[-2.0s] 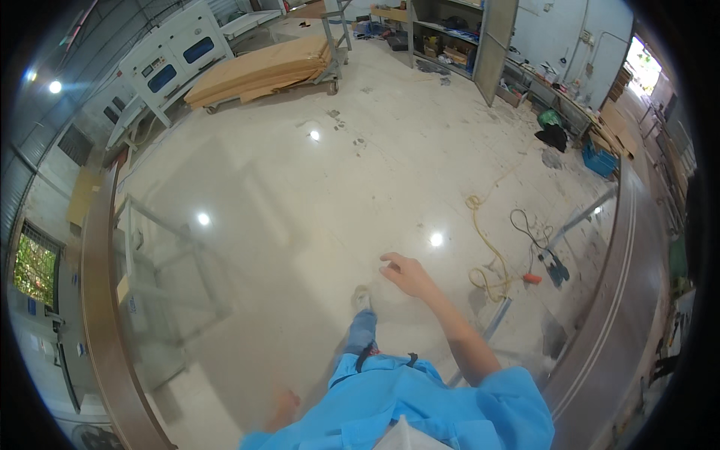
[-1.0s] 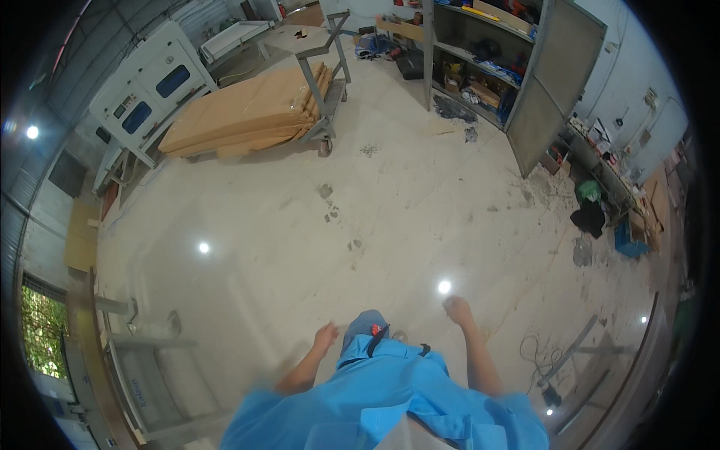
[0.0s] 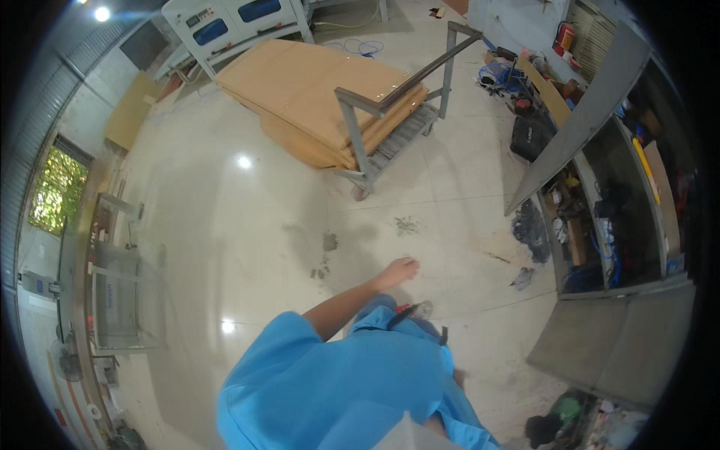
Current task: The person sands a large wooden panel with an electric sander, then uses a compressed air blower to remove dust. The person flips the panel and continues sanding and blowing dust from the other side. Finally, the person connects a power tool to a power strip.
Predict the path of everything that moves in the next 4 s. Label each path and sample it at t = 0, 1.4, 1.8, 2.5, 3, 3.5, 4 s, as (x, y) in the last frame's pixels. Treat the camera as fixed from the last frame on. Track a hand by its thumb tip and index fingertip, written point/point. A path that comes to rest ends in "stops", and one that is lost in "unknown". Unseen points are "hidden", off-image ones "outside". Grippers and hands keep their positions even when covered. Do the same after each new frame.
left hand: (415, 265)/(417, 267) (504, 66)/(501, 67) (477, 46)/(473, 48) (436, 45)/(434, 49) (388, 48)/(389, 52) (406, 43)/(411, 45) (384, 41)/(389, 43)
right hand: (449, 361)/(446, 363) (498, 59)/(496, 62) (522, 94)/(525, 98) (428, 39)/(429, 42) (395, 39)/(397, 41) (372, 65)/(365, 63) (372, 58)/(372, 59)

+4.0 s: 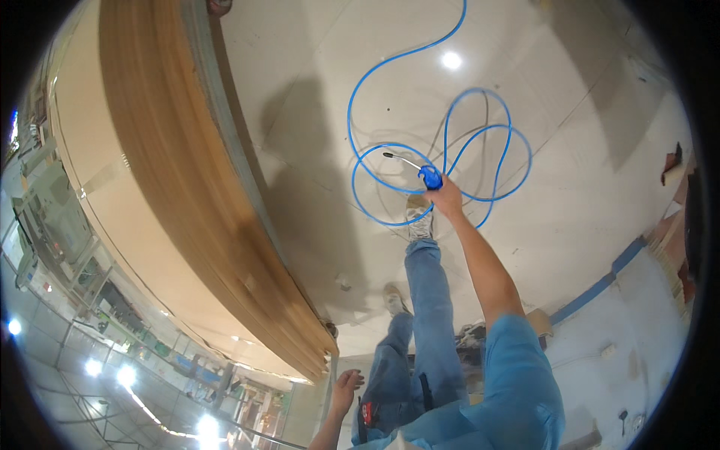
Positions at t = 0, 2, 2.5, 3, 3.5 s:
left hand: (354, 373)/(359, 372) (131, 150)/(141, 144) (104, 96)/(125, 87) (106, 73)/(129, 61) (121, 33)/(145, 19)

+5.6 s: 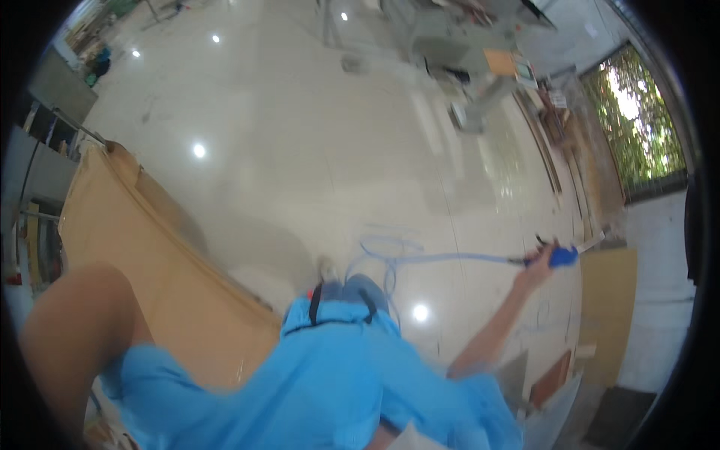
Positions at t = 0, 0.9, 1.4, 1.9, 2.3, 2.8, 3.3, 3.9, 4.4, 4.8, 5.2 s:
blue air blow gun with hose: (559, 256) (271, 89) (224, 47) (232, 6) outside outside outside outside outside outside outside
right hand: (545, 249)/(545, 243) (273, 89)/(280, 89) (233, 48)/(232, 43) (237, 8)/(239, 5) outside outside outside outside outside outside outside

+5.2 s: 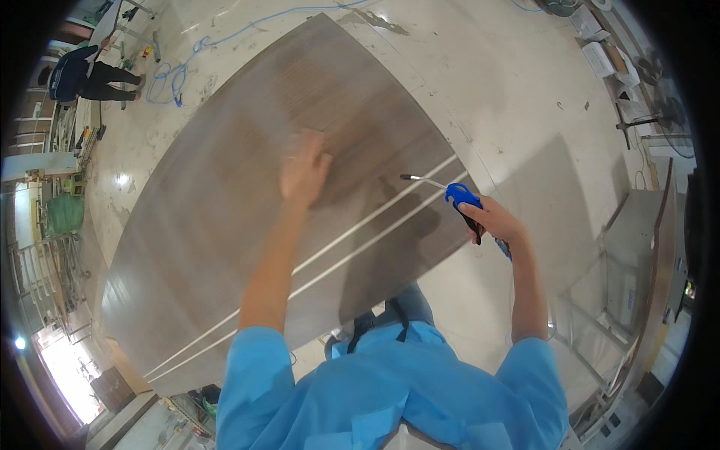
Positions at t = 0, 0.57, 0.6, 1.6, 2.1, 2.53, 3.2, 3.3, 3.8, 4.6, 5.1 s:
blue air blow gun with hose: (461, 197) (478, 163) (481, 165) (522, 240) (492, 271) (326, 318) (297, 373) (294, 377) (270, 380) (193, 273) (223, 322)
left hand: (326, 157)/(316, 136) (340, 52)/(330, 36) (327, 43)/(316, 30) (350, 147)/(336, 124) (424, 326)/(428, 306) (324, 327)/(346, 311) (293, 368)/(305, 377) (289, 374)/(304, 380) (259, 376)/(281, 379) (179, 268)/(205, 273) (215, 313)/(236, 328)
right hand: (462, 202)/(467, 214) (478, 167)/(476, 178) (481, 169)/(478, 178) (522, 254)/(524, 262) (486, 280)/(500, 279) (335, 331)/(335, 309) (419, 223)/(433, 199) (418, 210)/(440, 190) (273, 263)/(263, 238) (205, 109)/(214, 95) (271, 149)/(274, 121)

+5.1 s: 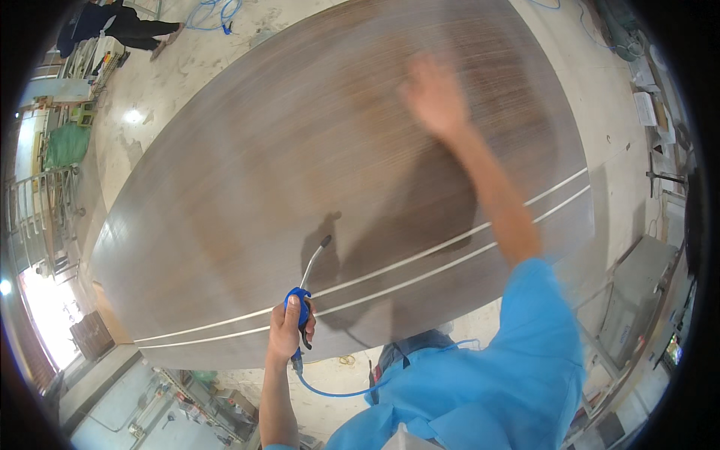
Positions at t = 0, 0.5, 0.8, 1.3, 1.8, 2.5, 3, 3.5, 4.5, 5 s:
blue air blow gun with hose: (298, 305) (297, 391) (289, 412) (272, 398) (202, 288) (214, 326) (229, 397) (224, 399) (151, 282) (154, 280)
left hand: (291, 292)/(313, 313) (290, 385)/(307, 393) (283, 409)/(300, 413) (264, 394)/(282, 398) (193, 277)/(216, 290) (208, 318)/(227, 332) (223, 393)/(239, 401) (219, 395)/(233, 401) (144, 275)/(161, 287) (149, 274)/(164, 288)
right hand: (403, 90)/(413, 61) (502, 187)/(525, 178) (295, 321)/(293, 296) (378, 212)/(411, 189) (223, 151)/(222, 119) (269, 237)/(253, 214) (289, 289)/(291, 269) (263, 305)/(260, 286) (200, 148)/(214, 120) (265, 62)/(301, 43)

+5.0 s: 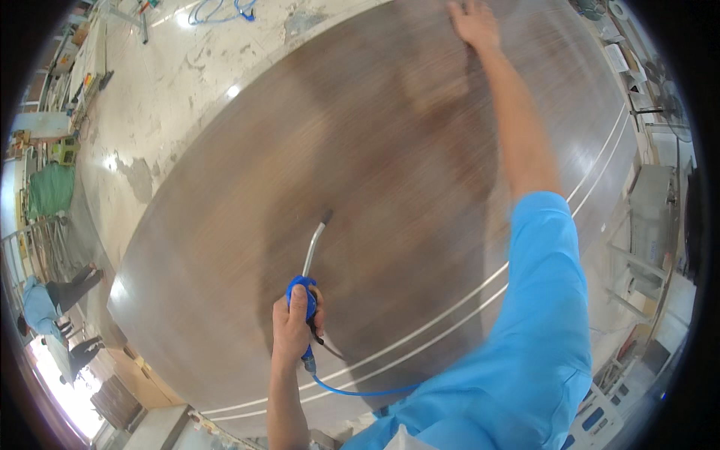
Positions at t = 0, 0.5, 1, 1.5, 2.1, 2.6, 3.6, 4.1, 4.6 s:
blue air blow gun with hose: (302, 295) (311, 395) (324, 445) (281, 422) (281, 395) (329, 443) outside outside (226, 438)
left hand: (295, 284)/(319, 304) (309, 391)/(321, 397) (322, 444)/(332, 446) (274, 421)/(293, 421) (273, 392)/(295, 394) (329, 442)/(337, 445) outside outside (218, 436)/(234, 435)
right hand: (452, 2)/outside (346, 289)/(335, 261) (360, 361)/(366, 343) (327, 261)/(332, 224) (227, 193)/(229, 153) (448, 221)/(472, 193) (327, 352)/(345, 341) (229, 417)/(213, 406) (199, 314)/(195, 293)

